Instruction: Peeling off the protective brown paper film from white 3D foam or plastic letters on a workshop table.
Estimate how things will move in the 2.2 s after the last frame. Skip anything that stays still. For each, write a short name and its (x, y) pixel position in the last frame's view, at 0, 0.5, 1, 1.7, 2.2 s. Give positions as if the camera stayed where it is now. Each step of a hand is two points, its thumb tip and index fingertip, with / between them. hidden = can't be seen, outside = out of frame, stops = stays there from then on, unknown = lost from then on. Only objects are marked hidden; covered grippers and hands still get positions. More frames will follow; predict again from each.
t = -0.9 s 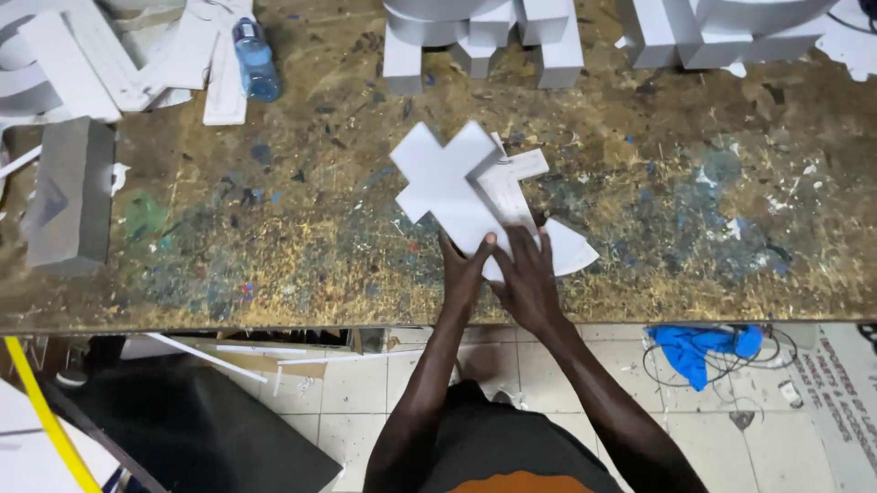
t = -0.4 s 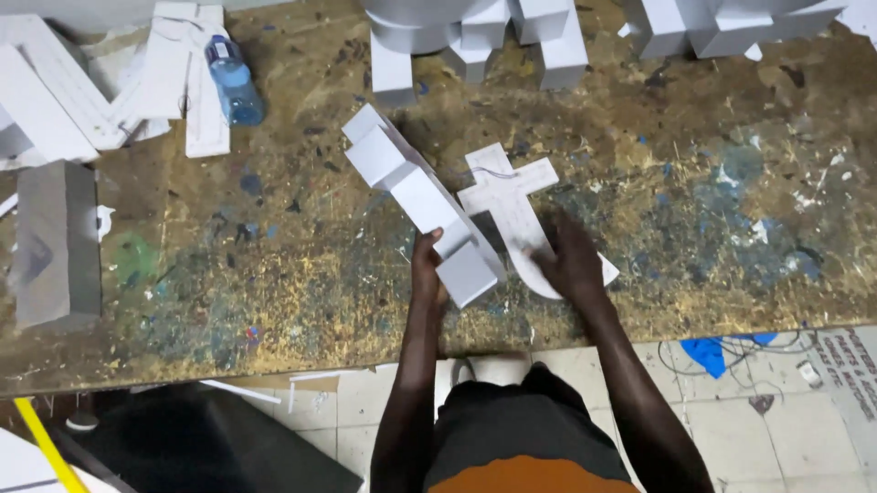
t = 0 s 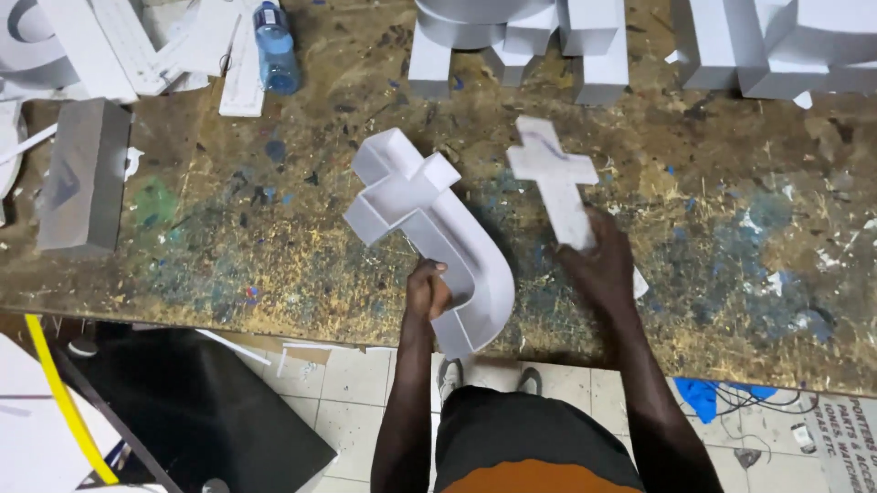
hollow white 3D letter t shell: (452, 233) (469, 252) (439, 257) (452, 280) (456, 278)
flat white letter t panel: (569, 214) (516, 224) (491, 234) (457, 257) (462, 252)
left hand: (444, 266)/(447, 243) (460, 281)/(459, 252) (412, 270)/(408, 270) (424, 222)/(413, 197) (388, 227)/(397, 214)
right hand: (545, 252)/(574, 207) (555, 251)/(542, 208) (531, 257)/(514, 244) (486, 273)/(470, 259) (483, 255)/(482, 236)

